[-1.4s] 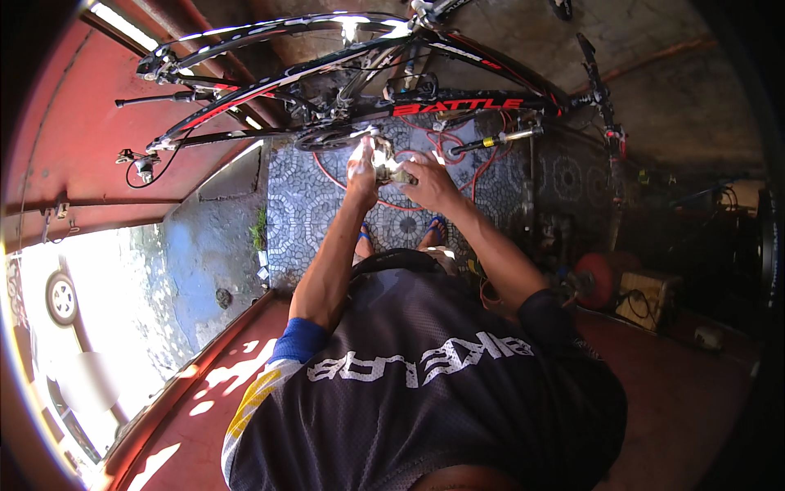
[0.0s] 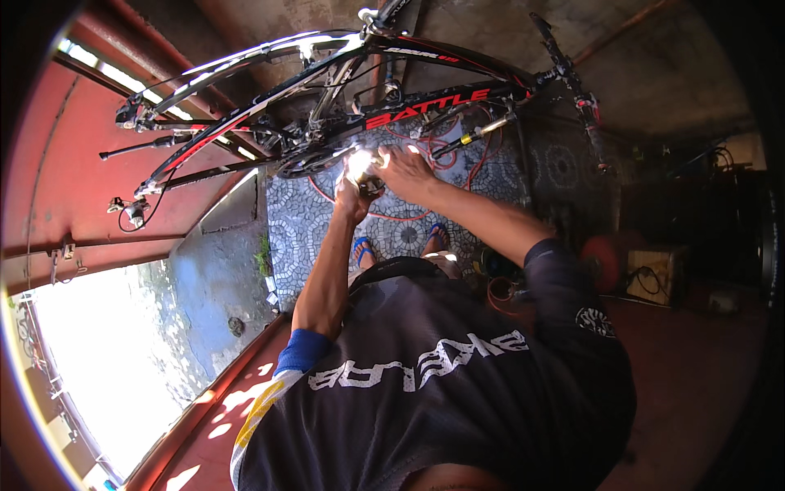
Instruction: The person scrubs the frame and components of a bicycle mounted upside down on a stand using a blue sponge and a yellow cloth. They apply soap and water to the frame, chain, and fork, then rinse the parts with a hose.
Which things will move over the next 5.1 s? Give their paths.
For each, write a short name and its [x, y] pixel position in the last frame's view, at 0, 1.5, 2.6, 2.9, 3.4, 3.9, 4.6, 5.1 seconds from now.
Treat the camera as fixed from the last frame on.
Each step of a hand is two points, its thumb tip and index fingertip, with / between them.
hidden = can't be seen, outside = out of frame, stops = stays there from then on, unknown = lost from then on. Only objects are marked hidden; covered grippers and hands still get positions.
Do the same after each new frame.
yellow-green soapy sponge: [372, 164] [353, 189] [360, 166] [360, 141] [394, 153] [367, 163] [388, 191] [362, 178]
metal bicycle pedal: [365, 176] [338, 168] [346, 165] [359, 164] [366, 164] [358, 164] [366, 169] [358, 163]
left hand: [345, 158]/[368, 157] [322, 154]/[350, 147] [334, 154]/[354, 146] [343, 149]/[364, 143] [363, 142]/[369, 146] [356, 142]/[361, 146] [356, 146]/[366, 147] [342, 152]/[365, 152]
right hand: [385, 175]/[373, 166] [364, 191]/[358, 176] [365, 180]/[362, 162] [362, 154]/[366, 143] [394, 171]/[394, 155] [378, 187]/[379, 169] [396, 199]/[394, 183] [381, 187]/[376, 169]

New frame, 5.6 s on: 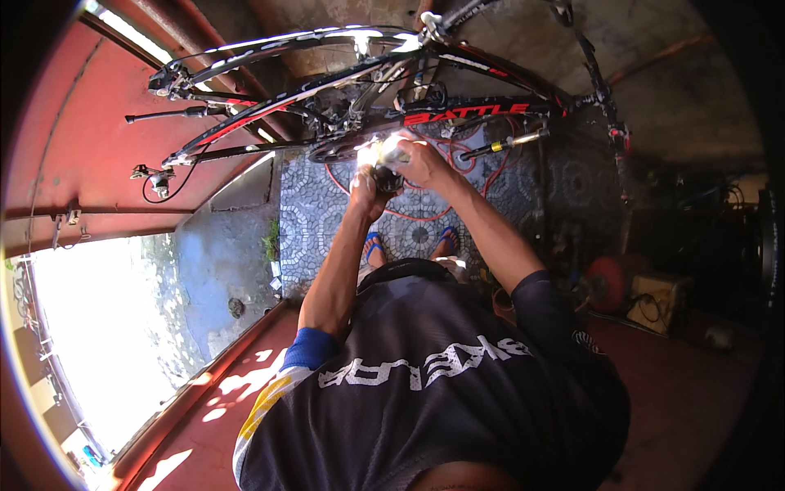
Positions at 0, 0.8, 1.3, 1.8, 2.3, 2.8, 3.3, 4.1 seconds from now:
yellow-green soapy sponge: [385, 152] [395, 148] [385, 180] [389, 170] [410, 175] [391, 167] [409, 171] [435, 136]
right hand: [389, 162]/[390, 144] [397, 155]/[397, 143] [377, 164]/[393, 165] [387, 159]/[385, 154] [410, 166]/[419, 160] [392, 158]/[403, 144] [401, 161]/[415, 141] [439, 131]/[449, 123]

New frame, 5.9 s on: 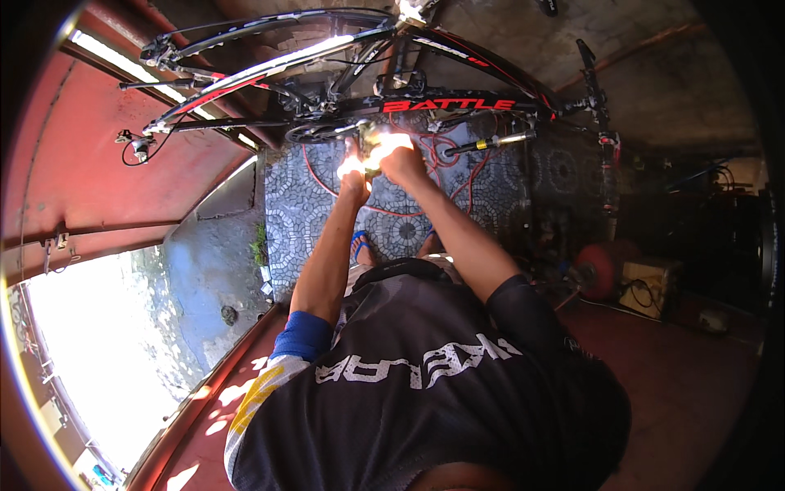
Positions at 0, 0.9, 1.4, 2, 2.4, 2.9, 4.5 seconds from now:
yellow-green soapy sponge: [378, 152] [388, 158] [463, 203] [495, 286] [503, 255] hidden [465, 118]
left hand: [348, 141]/[366, 135] [358, 135]/[373, 139] [375, 144]/[370, 144] [453, 181]/[444, 153] [453, 145]/[454, 142] [460, 138]/[456, 139] [441, 137]/[443, 121]
right hand: [384, 156]/[384, 150] [394, 169]/[397, 155] [464, 207]/[472, 196] [496, 283]/[499, 290] [499, 263]/[503, 263] [470, 252]/[468, 253] [462, 127]/[475, 122]

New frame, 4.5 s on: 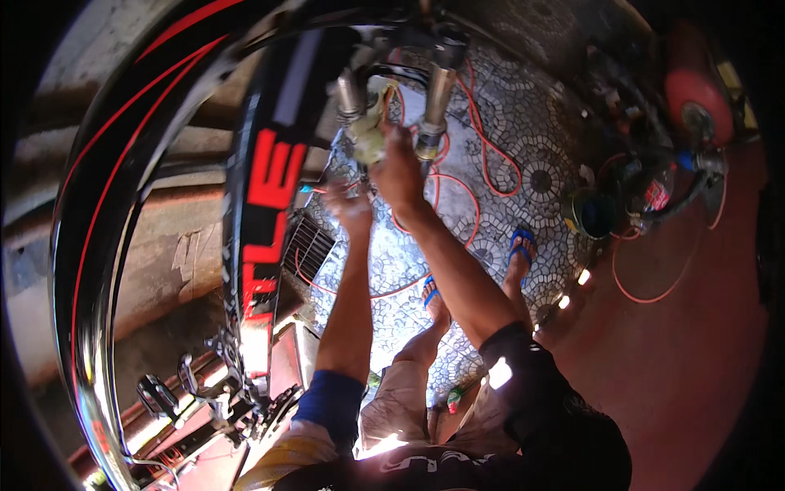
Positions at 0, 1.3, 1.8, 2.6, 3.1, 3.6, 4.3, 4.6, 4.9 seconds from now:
yellow-green soapy sponge: [369, 139] [351, 170] [405, 101] [414, 99] [390, 88] [406, 48] [368, 34] [323, 77] [352, 47]
left hand: [385, 178]/[362, 159] [361, 190]/[345, 169] [380, 182]/[339, 160] [387, 188]/[342, 173] [386, 198]/[342, 183] [386, 201]/[344, 185] [392, 200]/[350, 185] [394, 192]/[364, 175] [396, 196]/[379, 170]
right hand: [383, 154]/[386, 126] [361, 171]/[354, 158] [405, 130]/[399, 112] [404, 115]/[392, 91] [403, 103]/[381, 77] [399, 46]/[387, 31] [375, 66]/[365, 39] [323, 87]/[317, 57] [340, 63]/[336, 31]

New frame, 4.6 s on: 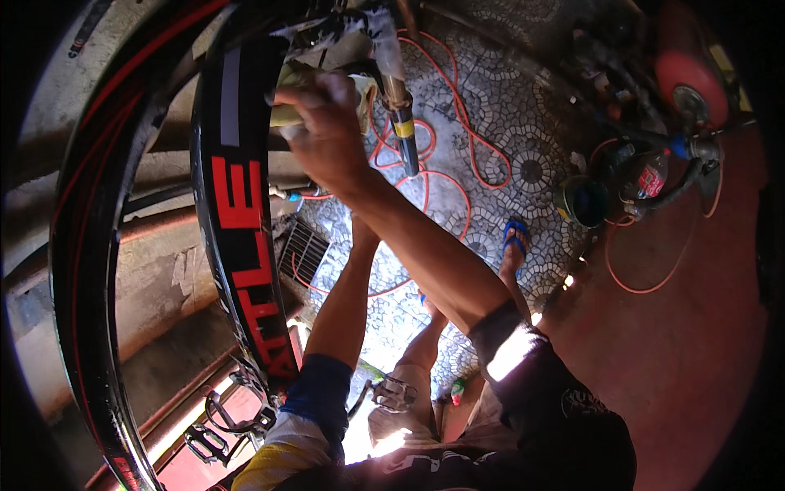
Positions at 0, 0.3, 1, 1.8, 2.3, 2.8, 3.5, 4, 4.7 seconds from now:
yellow-green soapy sponge: [294, 103] [318, 72] [589, 192] hidden hidden hidden hidden hidden hidden
orange water hose: [432, 169] [432, 169] [432, 169] [460, 183] [494, 230] [476, 268] [456, 346] [572, 303] [482, 334]
left hand: [384, 199]/[353, 183] [387, 202]/[368, 177] [377, 274]/[356, 261] [244, 194]/[232, 189] [326, 242]/[334, 259] [413, 288]/[418, 281] [342, 208]/[382, 187] [589, 459]/[580, 407] [485, 401]/[478, 358]
right hand: [297, 112]/[285, 86] [309, 89]/[299, 59] [575, 200]/[590, 202] [469, 276]/[475, 271] [501, 318]/[501, 313] [494, 280]/[490, 263] [459, 361]/[449, 343] [450, 83]/[448, 86] [406, 167]/[433, 179]

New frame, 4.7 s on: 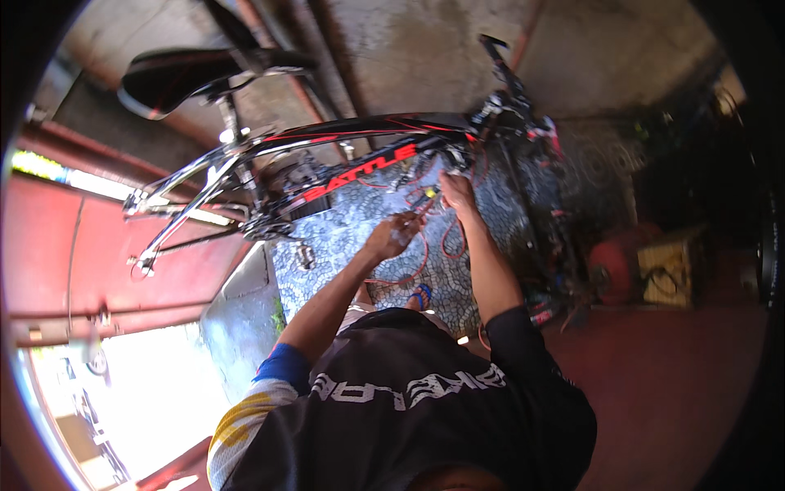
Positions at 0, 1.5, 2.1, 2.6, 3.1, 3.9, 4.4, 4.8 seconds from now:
orange water hose: [427, 215] [338, 258] [330, 248] [338, 240] [275, 247] [272, 243] [281, 256] [286, 253]
left hand: [420, 223]/[420, 223] [244, 174]/[236, 162] [200, 177]/[191, 157] [228, 158]/[227, 153] [174, 171]/[178, 157] [181, 249]/[194, 250] [193, 194]/[211, 185] [197, 197]/[206, 191]
right hand: [438, 171]/[439, 184] [248, 206]/[247, 192] [223, 208]/[217, 197] [229, 184]/[229, 172] [169, 209]/[171, 200] [159, 207]/[160, 199] [171, 218]/[173, 208] [178, 215]/[180, 204]

